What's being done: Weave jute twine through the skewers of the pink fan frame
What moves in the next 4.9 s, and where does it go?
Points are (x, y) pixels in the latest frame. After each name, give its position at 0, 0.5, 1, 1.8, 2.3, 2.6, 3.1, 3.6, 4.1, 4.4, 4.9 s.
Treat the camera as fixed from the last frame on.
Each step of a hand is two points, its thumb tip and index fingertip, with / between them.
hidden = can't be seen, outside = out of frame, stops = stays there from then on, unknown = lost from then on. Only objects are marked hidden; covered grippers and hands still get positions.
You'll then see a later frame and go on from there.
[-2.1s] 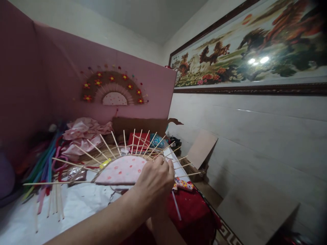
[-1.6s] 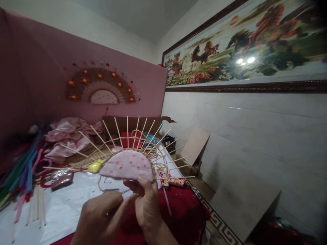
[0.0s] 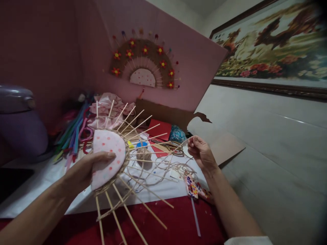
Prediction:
pink fan frame with skewers: (110, 158) (108, 151) (110, 154) (108, 153) (108, 156) (106, 154) (103, 151) (104, 151) (150, 137) (139, 126) (111, 107)
jute twine strand: (173, 163) (151, 175) (140, 178) (149, 178) (153, 177) (153, 175) (174, 178) (174, 178) (174, 178) (179, 172) (169, 150)
left hand: (115, 159)/(116, 157) (113, 152)/(115, 145) (118, 154)/(119, 148) (127, 177)/(129, 163) (133, 177)/(141, 167) (132, 174)/(140, 167) (131, 169)/(139, 159) (131, 169)/(137, 155) (169, 151)/(176, 148) (162, 139)/(169, 135) (140, 115)/(148, 106)
right hand: (193, 138)/(191, 142) (167, 167)/(164, 153) (148, 182)/(142, 166) (150, 172)/(153, 174) (157, 170)/(159, 172) (158, 169)/(157, 170) (202, 186)/(197, 177) (202, 195)/(194, 181) (201, 192)/(192, 178) (191, 177)/(190, 171) (173, 144)/(171, 148)

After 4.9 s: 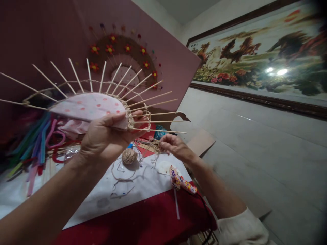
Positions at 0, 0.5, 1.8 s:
pink fan frame with skewers: (95, 108) (125, 130) (134, 142)
floral hot glue gun: (181, 181) (181, 181) (229, 170)
jute twine strand: (156, 148) (131, 211) (131, 211)
left hand: (127, 116)/(135, 107) (148, 138)/(154, 136) (152, 148)/(152, 147)
right hand: (159, 143)/(157, 147) (185, 185)/(183, 177) (215, 172)/(217, 173)

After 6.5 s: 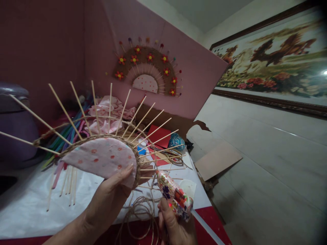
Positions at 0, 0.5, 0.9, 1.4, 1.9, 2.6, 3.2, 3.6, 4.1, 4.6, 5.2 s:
pink fan frame with skewers: (105, 156) (105, 156) (105, 156) (105, 156) (106, 157) (104, 154) (106, 155) (107, 155) (114, 157) (117, 158) (118, 160)
floral hot glue gun: hidden (175, 195) (176, 195) (177, 193) (197, 180) (215, 173) (192, 194) (190, 187) hidden hidden (200, 197)
jute twine strand: (141, 212) (141, 212) (141, 212) (141, 212) (141, 212) (141, 212) (141, 212) (141, 212) (146, 207) (156, 191) (157, 192)

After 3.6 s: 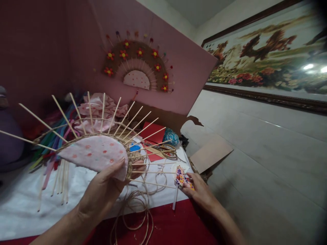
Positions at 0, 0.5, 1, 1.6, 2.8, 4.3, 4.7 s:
pink fan frame with skewers: (98, 152) (105, 154) (108, 155) (110, 157) stops
floral hot glue gun: (183, 180) hidden hidden (188, 185) stops
jute twine strand: (135, 208) (141, 200) (150, 184) (150, 185) (151, 184) (154, 182) (155, 182)
left hand: (128, 159)/(139, 157) (130, 163)/(138, 158) (132, 166)/(140, 161) (134, 168)/(142, 162) (134, 167)/(143, 160) (134, 167)/(149, 172) (134, 167)/(145, 167)
right hand: (186, 185)/(185, 174) (165, 171)/(162, 160) (161, 170)/(160, 168) (157, 172)/(158, 172) (152, 168)/(155, 170) (154, 168)/(156, 168) (154, 170)/(157, 169)

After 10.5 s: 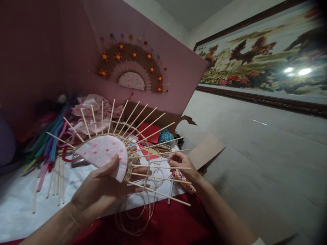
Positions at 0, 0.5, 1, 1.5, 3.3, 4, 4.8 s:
pink fan frame with skewers: (105, 152) (95, 145) (99, 149) (107, 153) (114, 156) (115, 156) (112, 155)
jute twine strand: (153, 178) (147, 179) (147, 180) (151, 175) (154, 176) (152, 176) (150, 178)
left hand: (124, 157)/(138, 161) (113, 152)/(130, 150) (119, 153)/(135, 156) (126, 159)/(142, 162) (129, 166)/(141, 165) (127, 166)/(140, 168) (127, 162)/(133, 163)
right hand: (169, 161)/(171, 160) (187, 137)/(183, 137) (182, 155)/(182, 155) (197, 145)/(196, 142) (151, 153)/(147, 146) (153, 161)/(156, 165) (151, 169)/(151, 172)

